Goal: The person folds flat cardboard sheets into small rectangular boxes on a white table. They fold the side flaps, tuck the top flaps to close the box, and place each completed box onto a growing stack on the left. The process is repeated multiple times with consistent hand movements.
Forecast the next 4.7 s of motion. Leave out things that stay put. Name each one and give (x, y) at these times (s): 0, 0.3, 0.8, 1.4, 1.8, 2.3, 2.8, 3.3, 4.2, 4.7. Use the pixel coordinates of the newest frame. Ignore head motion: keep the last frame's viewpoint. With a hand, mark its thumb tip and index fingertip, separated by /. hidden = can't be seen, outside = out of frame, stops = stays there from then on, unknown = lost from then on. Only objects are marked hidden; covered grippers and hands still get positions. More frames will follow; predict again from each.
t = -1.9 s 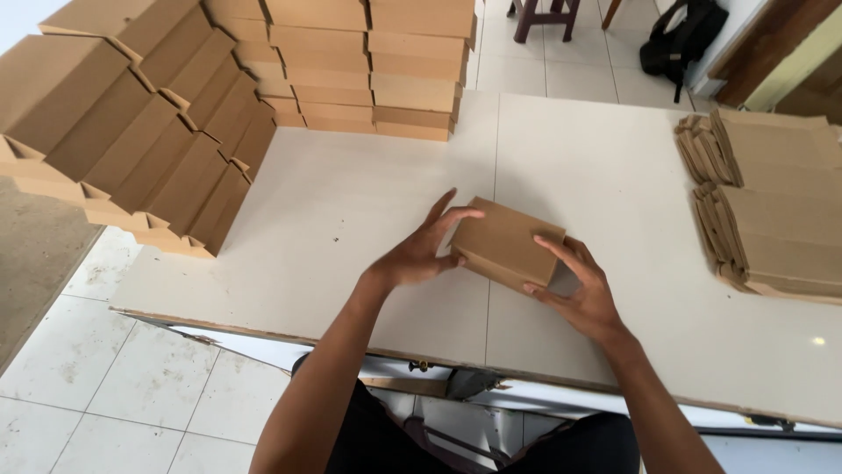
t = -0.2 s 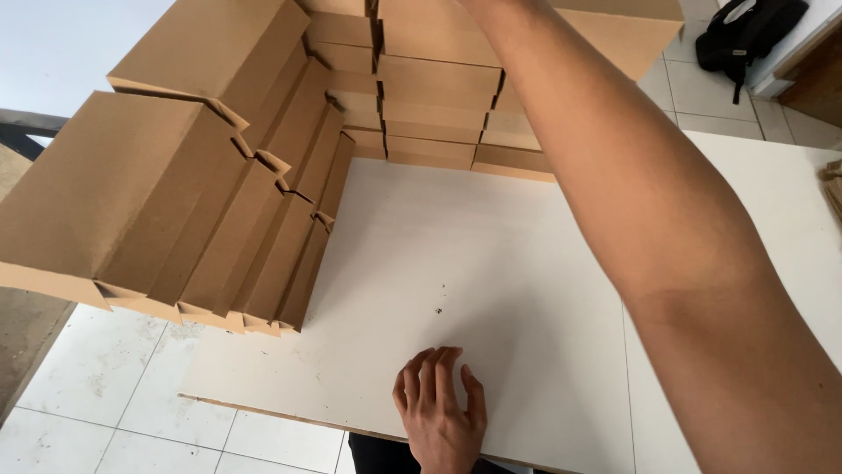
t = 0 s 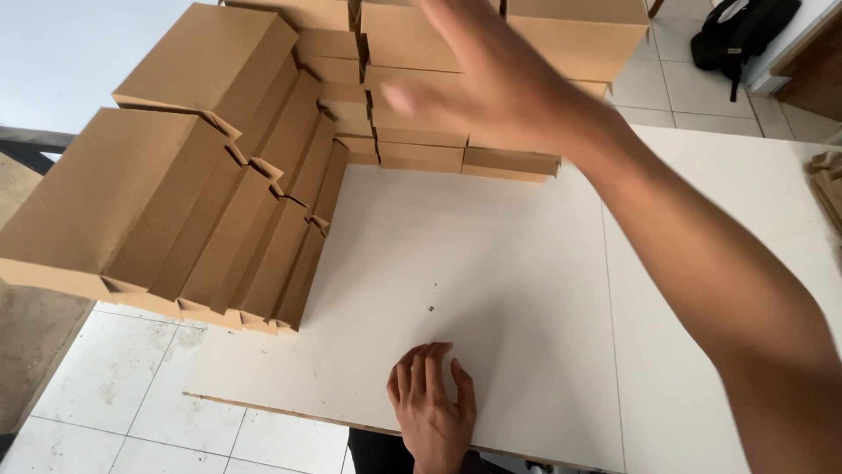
brown cardboard box blank: hidden hidden outside outside (664, 334) (680, 372) (683, 365) (664, 356) (648, 338) (654, 323)
left hand: (452, 362)/(450, 346) (457, 359)/(458, 346) (461, 371)/(465, 356) (462, 375)/(467, 362) (464, 374)/(470, 361) (567, 417)/(551, 382) (645, 413)/(648, 374) (645, 418)/(636, 363) (575, 302)/(547, 282) (631, 326)/(631, 312)
right hand: (381, 88)/outside (782, 247)/(793, 204) outside outside (696, 415)/(701, 368) (741, 412)/(771, 365) (676, 419)/(670, 375) outside/(650, 440) (686, 321)/(706, 311) (632, 323)/(636, 321)

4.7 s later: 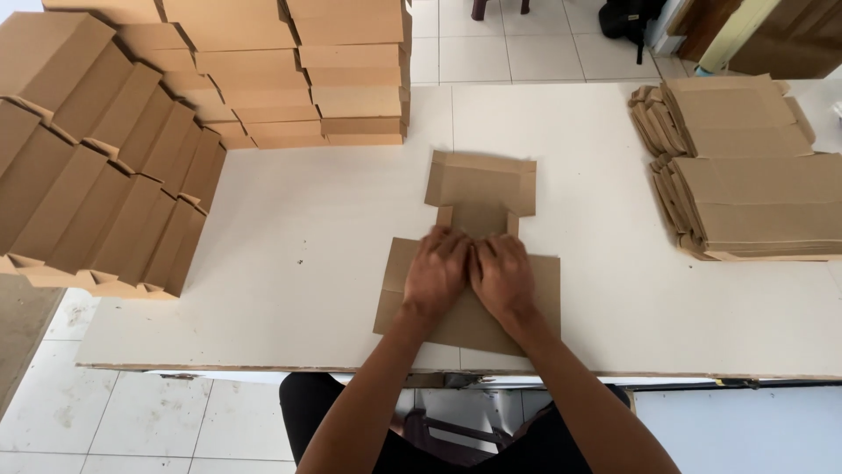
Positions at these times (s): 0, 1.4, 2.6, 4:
brown cardboard box blank: (474, 244) (478, 259) stops
left hand: (468, 253)/(471, 242) (475, 217)/(482, 201) (443, 203)/(423, 184) (435, 230)/(429, 219)
right hand: (471, 250)/(476, 249) (483, 215)/(484, 208) (505, 205)/(522, 187) (508, 225)/(522, 208)

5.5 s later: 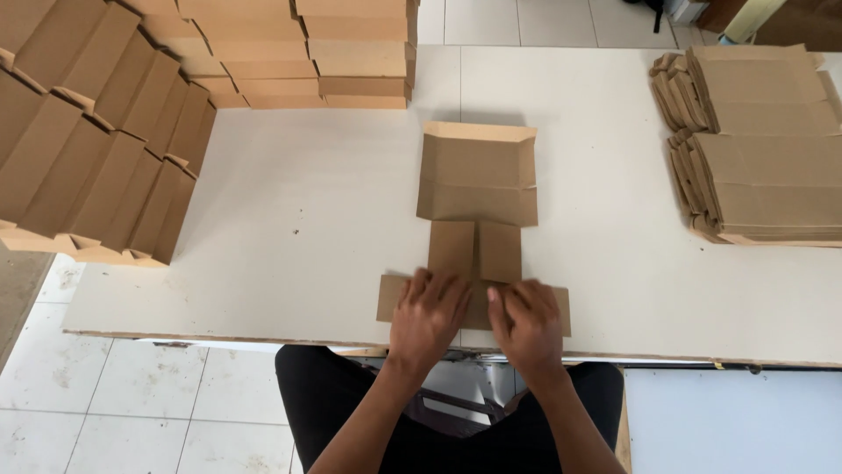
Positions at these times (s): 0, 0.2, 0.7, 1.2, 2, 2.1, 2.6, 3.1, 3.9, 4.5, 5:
brown cardboard box blank: (476, 230) (478, 231) (478, 228) (481, 214) (481, 238) (478, 240) (476, 233) stops
left hand: (471, 292)/(466, 283) (482, 315)/(489, 301) (446, 332)/(451, 279) (444, 275)/(436, 236) (395, 280)/(382, 258) (391, 274)/(376, 249) (470, 270)/(422, 220) (433, 263)/(432, 215) (449, 250)/(432, 195) (464, 256)/(433, 204) (440, 218)/(441, 208)
right hand: (487, 288)/(494, 312) (470, 320)/(478, 323) (495, 324)/(489, 295) (443, 315)/(441, 269) (591, 293)/(586, 276) (559, 282)/(573, 278) (513, 253)/(532, 235) (517, 262)/(520, 228) (524, 255)/(538, 208) (505, 245)/(541, 204) (524, 241)/(546, 198)

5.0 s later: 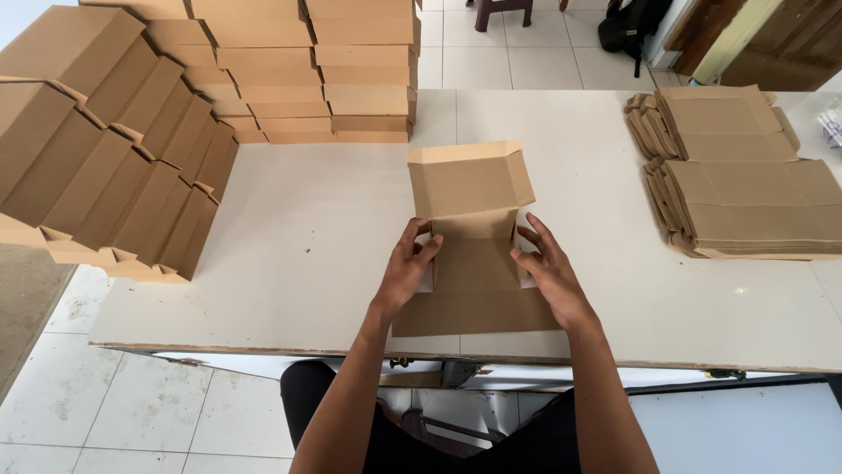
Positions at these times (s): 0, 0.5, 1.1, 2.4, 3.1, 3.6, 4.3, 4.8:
brown cardboard box blank: (474, 241) (477, 262) (480, 265) (482, 265) (478, 249) (471, 251) (471, 250) (463, 237)
left hand: (438, 233)/(439, 225) (432, 239)/(436, 219) (445, 263)/(446, 221) (451, 264)/(457, 248) (460, 243)/(459, 237) (445, 226)/(447, 213) (425, 216)/(438, 211) (380, 204)/(396, 192)
right hand: (513, 251)/(532, 214) (517, 253)/(542, 206) (562, 272)/(548, 226) (536, 307)/(554, 285) (492, 293)/(515, 271) (531, 254)/(549, 236) (525, 247)/(516, 224) (530, 231)/(509, 214)

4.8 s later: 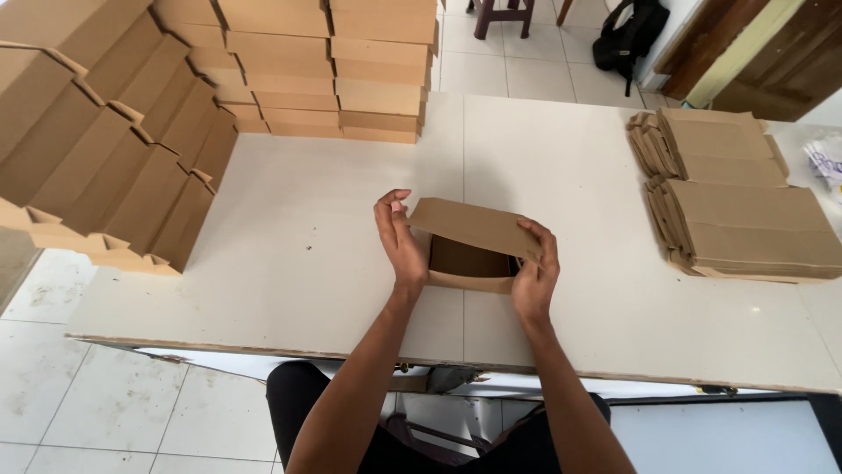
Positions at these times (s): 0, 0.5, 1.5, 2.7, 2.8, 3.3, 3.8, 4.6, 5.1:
brown cardboard box blank: (474, 242) (484, 206) (498, 197) (494, 192) (494, 193) (496, 194) (489, 192) stops
left hand: (392, 203)/(407, 193) (421, 167)/(439, 151) (431, 193)/(436, 170) (434, 199)/(449, 174) (435, 193)/(451, 175) (452, 193)/(439, 167) (443, 197)/(442, 169) stops
right hand: (541, 239)/(521, 221) (546, 193)/(529, 180) (548, 194)/(544, 182) (536, 203)/(538, 180) (534, 202)/(539, 177) stops

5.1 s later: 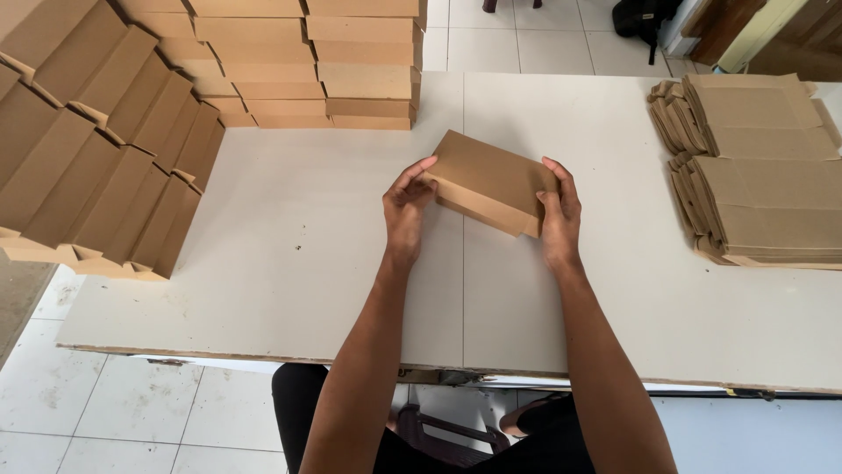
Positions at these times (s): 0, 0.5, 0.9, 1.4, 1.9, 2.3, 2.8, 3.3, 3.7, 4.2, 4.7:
brown cardboard box blank: (487, 182) (486, 181) (489, 181) (493, 183) (493, 180) (478, 175) (475, 173) (480, 184) (501, 195) (496, 200) (497, 200)
left hand: (433, 186)/(430, 160) (434, 184)/(430, 158) (433, 179)/(425, 156) (430, 179)/(439, 162) (462, 194)/(454, 157) (502, 233)/(461, 155) (492, 227)/(457, 160) (448, 191)/(444, 169) (467, 212)/(459, 178) (465, 225)/(461, 198) (467, 240)/(474, 194)
right hand: (540, 194)/(544, 159) (540, 194)/(544, 159) (539, 193)/(545, 158) (539, 194)/(545, 159) (530, 196)/(538, 160) (506, 196)/(521, 158) (496, 201)/(526, 162) (507, 222)/(518, 175) (531, 236)/(537, 183) (530, 242)/(528, 184) (531, 244)/(528, 193)

